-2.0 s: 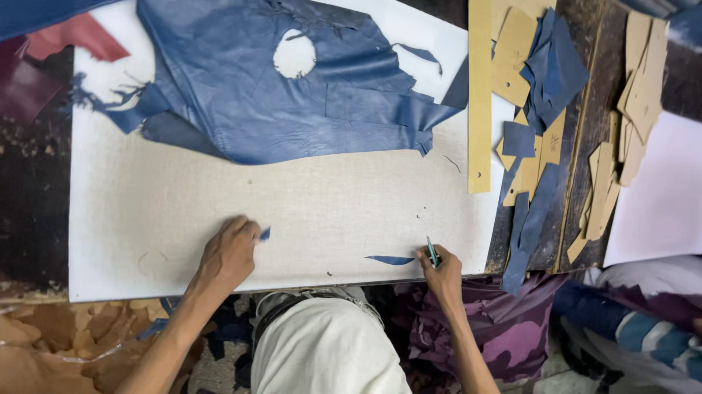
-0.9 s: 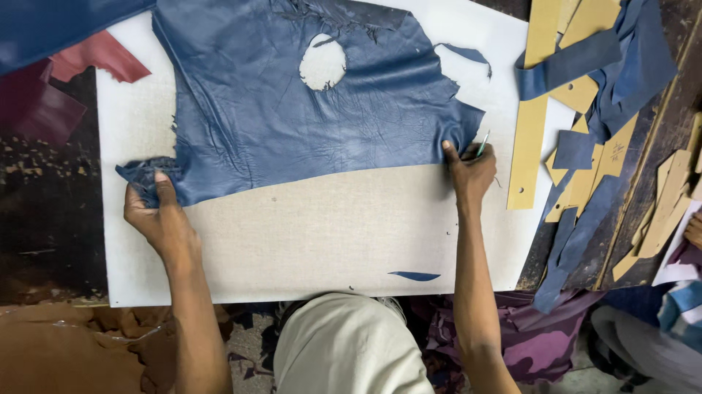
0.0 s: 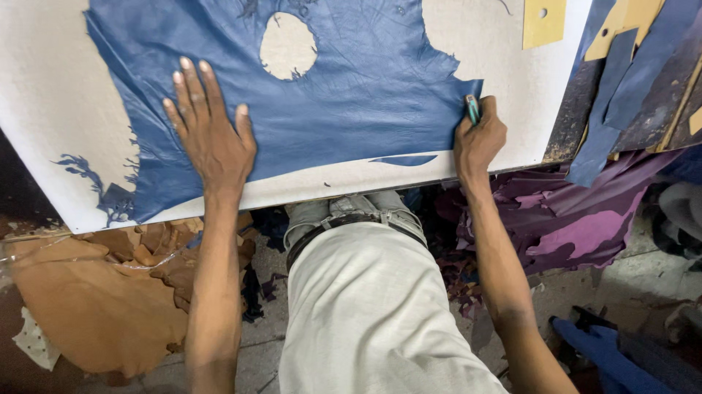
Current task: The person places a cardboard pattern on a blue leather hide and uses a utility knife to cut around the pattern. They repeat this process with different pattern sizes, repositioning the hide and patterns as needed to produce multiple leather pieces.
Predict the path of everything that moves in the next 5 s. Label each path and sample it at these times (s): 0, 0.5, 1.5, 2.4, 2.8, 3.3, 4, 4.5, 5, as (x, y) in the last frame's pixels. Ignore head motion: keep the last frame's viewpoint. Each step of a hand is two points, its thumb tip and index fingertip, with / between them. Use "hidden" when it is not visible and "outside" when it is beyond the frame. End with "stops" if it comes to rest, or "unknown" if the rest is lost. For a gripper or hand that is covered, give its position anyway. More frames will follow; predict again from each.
blue leather hide with a hole: (285, 101) (269, 125) (291, 94) (301, 95) (295, 97) (281, 106) (293, 87) stops
teal utility knife: (473, 109) (494, 141) (563, 111) stops
left hand: (235, 104)/(196, 69) (317, 112)/(277, 97) (169, 161)/(118, 148) (189, 171)/(183, 183) (206, 121)/(184, 94) (178, 106)/(133, 76) (193, 168)/(146, 152) (198, 158)/(168, 136) outside
right hand: (472, 101)/(476, 116) (485, 122)/(486, 139) (511, 80)/(533, 57) unknown

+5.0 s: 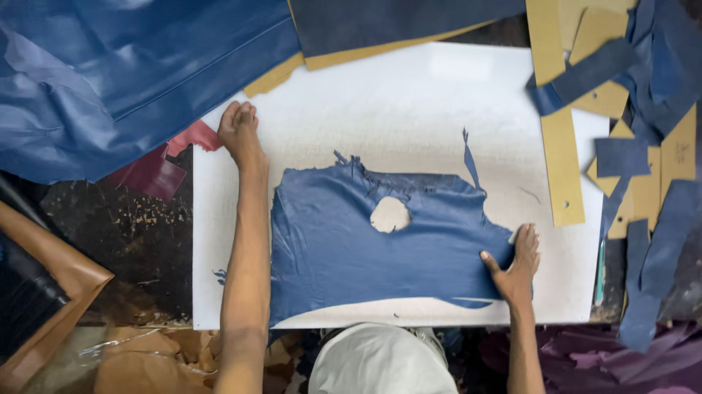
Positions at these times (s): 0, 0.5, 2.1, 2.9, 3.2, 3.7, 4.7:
curved yellow cardboard pattern: (274, 74) (281, 76) (379, 284) (467, 274) (490, 272) (440, 272) (389, 262)
left hand: (245, 105)/(243, 99) (266, 89)/(269, 95) (330, 297)/(340, 292) (321, 272)/(306, 247) (301, 277)/(287, 252) (292, 268)/(295, 249) (292, 275)/(272, 249)
right hand: (479, 255)/(528, 225) (485, 258)/(534, 228) (464, 358)/(466, 309) unknown

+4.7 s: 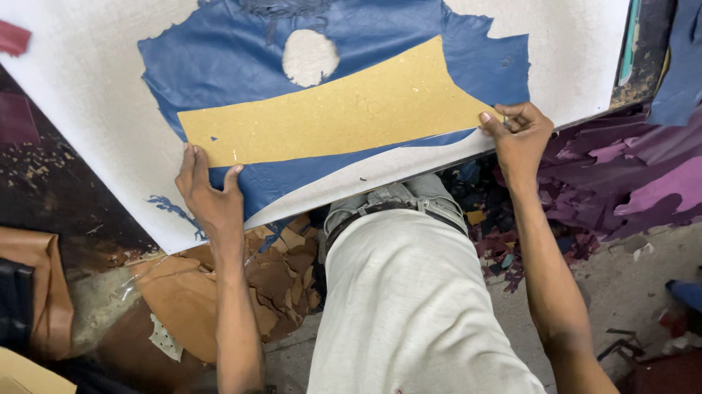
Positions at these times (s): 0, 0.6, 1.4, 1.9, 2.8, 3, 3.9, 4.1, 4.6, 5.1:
curved yellow cardboard pattern: (340, 115) (328, 125) (337, 119) (335, 116) (418, 125) (427, 131) (396, 117) (354, 109) (345, 105) (330, 114)
left hand: (237, 170)/(196, 149) (238, 172)/(194, 155) (223, 177)/(194, 157) (233, 174)/(204, 153) (464, 245)/(461, 238) (483, 273)/(488, 266) (407, 221)/(404, 213) (248, 187)/(235, 175) (224, 167)/(229, 180) (214, 169)/(207, 161)
right hand: (486, 114)/(495, 112) (436, 245)/(442, 245) (488, 124)/(490, 117) (501, 120)/(491, 108) (506, 98)/(517, 100) (495, 99)/(506, 105) (514, 108)/(513, 105) (511, 107)/(498, 102) (504, 109)/(489, 100) (497, 117)/(485, 106)

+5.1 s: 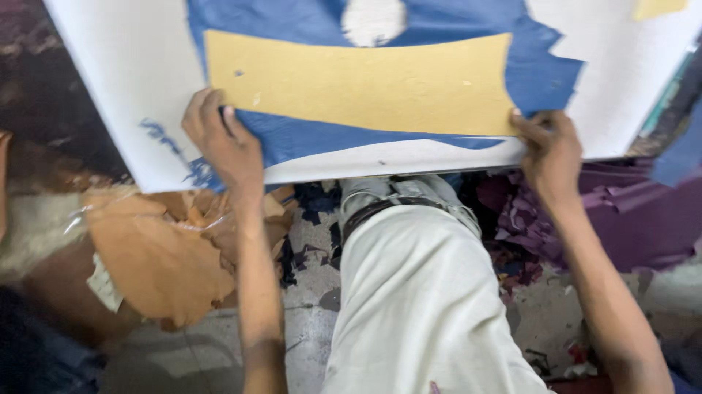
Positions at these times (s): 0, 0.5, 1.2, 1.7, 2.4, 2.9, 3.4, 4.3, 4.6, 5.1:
teal utility knife: (658, 107) (658, 107) (658, 107) (658, 107) (658, 107) (658, 107) (658, 107) (658, 107) (673, 70) outside
curved yellow cardboard pattern: (367, 85) (373, 89) (380, 93) (386, 89) (486, 89) (421, 76) (401, 81) (370, 83) (364, 84) (374, 83)
left hand: (225, 109)/(218, 98) (222, 113)/(212, 98) (233, 121)/(225, 104) (258, 139)/(254, 137) (498, 212)/(500, 198) (317, 124)/(300, 88) (264, 120)/(251, 96) (324, 112)/(234, 76) (324, 115)/(236, 60) (349, 112)/(250, 62)
right hand: (526, 137)/(518, 124) (521, 137)/(516, 128) (534, 136)/(525, 118) (528, 132)/(531, 119) (576, 130)/(581, 118) (541, 139)/(549, 117) (533, 145)/(541, 119) (608, 109)/(623, 93) (654, 86)/(677, 71) outside

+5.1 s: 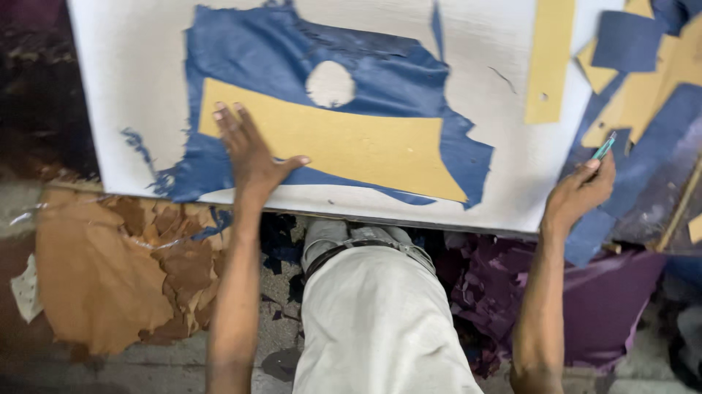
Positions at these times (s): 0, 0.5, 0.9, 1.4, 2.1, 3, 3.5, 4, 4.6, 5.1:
teal utility knife: (602, 150) (229, 88) (210, 62) (231, 1) (254, 86) (486, 132) (445, 145) (460, 215) (471, 224) (457, 232)
curved yellow cardboard pattern: (335, 142) (351, 147) (355, 138) (339, 132) (338, 146) (329, 147) (322, 149) (319, 155) (325, 149) (339, 152)
left hand: (310, 161)/(234, 108) (332, 157)/(274, 109) (343, 159)/(293, 112) (345, 166)/(285, 109) (337, 167)/(277, 113) (327, 160)/(289, 114) (414, 199)/(420, 142) (423, 207)/(410, 148) (413, 237)/(444, 208) (411, 236)/(447, 209)
right hand: (577, 152)/(580, 145) (261, 126)/(222, 116) (250, 117)/(222, 118) (255, 62)/(248, 63) (288, 111)/(272, 93) (474, 144)/(461, 126) (436, 151)/(443, 136) (440, 206)/(443, 182) (456, 229)/(466, 216) (444, 239)/(449, 228)

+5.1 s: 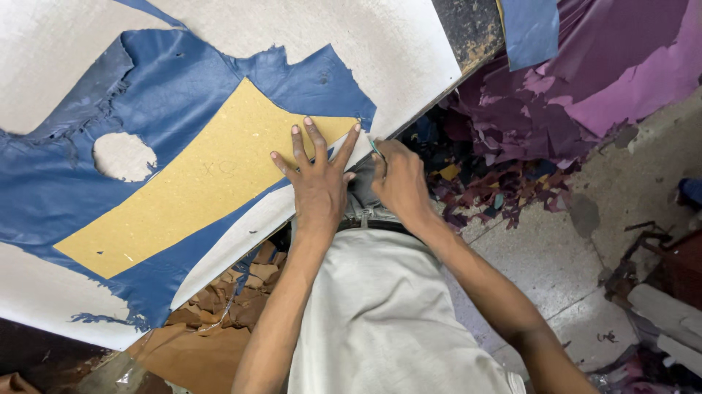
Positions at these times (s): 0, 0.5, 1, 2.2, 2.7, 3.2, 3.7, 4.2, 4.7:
teal utility knife: (375, 148) (405, 121) hidden hidden hidden (312, 94) (284, 49) (370, 215) (375, 228)
curved yellow cardboard pattern: (208, 178) (218, 168) (229, 153) (226, 170) (215, 177) (259, 217) (257, 234) (276, 253) (266, 257)
curved blue leather panel: hidden hidden hidden hidden hidden (208, 171) (215, 159) (259, 223) (264, 219)
left hand: (354, 174)/(356, 126) (175, 212)/(121, 219) (156, 176)/(146, 179) (211, 203)/(136, 193) (194, 232)/(127, 210) (214, 281)/(204, 269) (215, 277)/(209, 267) (219, 265)/(208, 251) (226, 268)/(226, 258)
right hand: (379, 155)/(377, 138) (417, 128)/(408, 117) (195, 240)/(182, 235) (361, 144)/(326, 141) (411, 97)/(385, 90) (300, 106)/(312, 94) (272, 81)/(289, 62) (361, 217)/(355, 211) (360, 209)/(360, 209)

